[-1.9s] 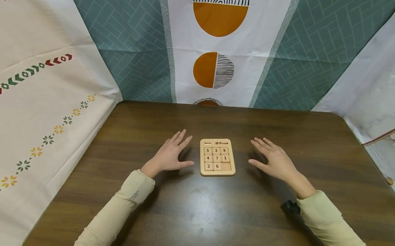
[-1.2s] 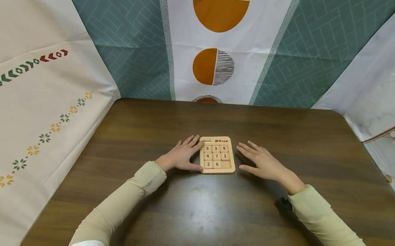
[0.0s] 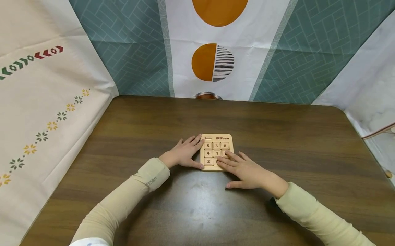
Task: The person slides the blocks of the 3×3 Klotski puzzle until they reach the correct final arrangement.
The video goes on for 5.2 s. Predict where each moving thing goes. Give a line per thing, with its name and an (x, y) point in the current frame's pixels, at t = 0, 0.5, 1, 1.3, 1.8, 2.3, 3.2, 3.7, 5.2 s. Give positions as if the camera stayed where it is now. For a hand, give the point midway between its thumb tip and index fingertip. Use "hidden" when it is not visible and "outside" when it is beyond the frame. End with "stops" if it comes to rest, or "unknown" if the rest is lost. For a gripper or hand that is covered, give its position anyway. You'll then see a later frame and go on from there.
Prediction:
wooden tile numbered 6: (217, 161) (222, 161) (226, 162) (226, 162) hidden hidden hidden hidden hidden
wooden tile numbered 7: (217, 153) (217, 153) (217, 153) (217, 153) (217, 153) (217, 153) (217, 160) stops
wooden tile numbered 4: (208, 153) (208, 153) (208, 153) (208, 153) (208, 153) (208, 153) (208, 153) (208, 153) (217, 154)
right hand: (219, 174) (223, 174) (229, 175) (228, 173) (217, 166) (217, 165) (218, 174) (218, 176) (218, 167)

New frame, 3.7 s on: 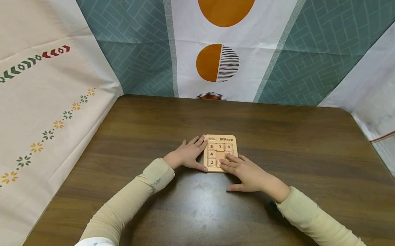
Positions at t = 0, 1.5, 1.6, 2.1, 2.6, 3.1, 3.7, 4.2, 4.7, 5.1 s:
wooden tile numbered 4: (212, 154) (220, 155) stops
wooden tile numbered 2: (212, 163) (212, 163) (212, 163) (212, 163) (212, 159) (212, 155) stops
right hand: (221, 177) (222, 168) (222, 168) (215, 172) (214, 170) (214, 166) (223, 172) (224, 175) (223, 175) (217, 175)

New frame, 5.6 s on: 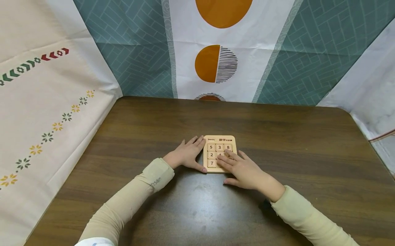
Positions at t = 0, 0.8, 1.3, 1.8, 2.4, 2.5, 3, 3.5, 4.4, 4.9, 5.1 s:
wooden tile numbered 4: (220, 155) (220, 159) (221, 164) stops
right hand: (218, 172) (220, 173) (221, 178) (226, 167) (218, 157) (218, 158) (219, 163) (219, 165) unknown

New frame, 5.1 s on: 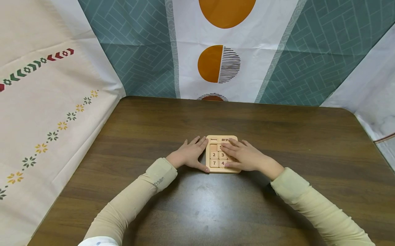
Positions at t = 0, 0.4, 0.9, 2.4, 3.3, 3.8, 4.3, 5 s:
wooden tile numbered 3: (223, 155) (223, 155) (223, 155) (223, 155) (214, 155) stops

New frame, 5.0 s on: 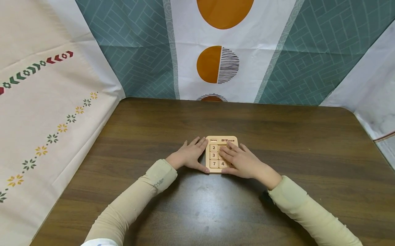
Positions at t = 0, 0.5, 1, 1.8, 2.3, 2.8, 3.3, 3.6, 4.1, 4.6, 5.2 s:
wooden tile numbered 7: (214, 164) (214, 164) (214, 164) (214, 164) (214, 164) (214, 164) (214, 164) (214, 163) (214, 159) (214, 155) (214, 155)
wooden tile numbered 2: (214, 148) (216, 147) (222, 148) stops
right hand: (218, 162) (215, 159) (222, 159) (224, 165) (214, 168) unknown

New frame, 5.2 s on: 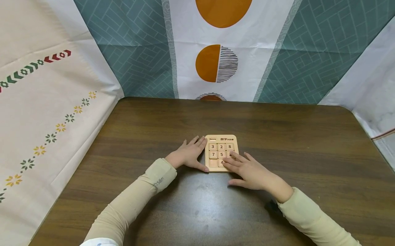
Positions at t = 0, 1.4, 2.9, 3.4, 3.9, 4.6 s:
wooden tile numbered 4: (222, 163) (213, 163) stops
wooden tile numbered 5: (222, 154) (222, 157) (222, 163) stops
wooden tile numbered 1: (230, 154) hidden hidden (222, 155) stops

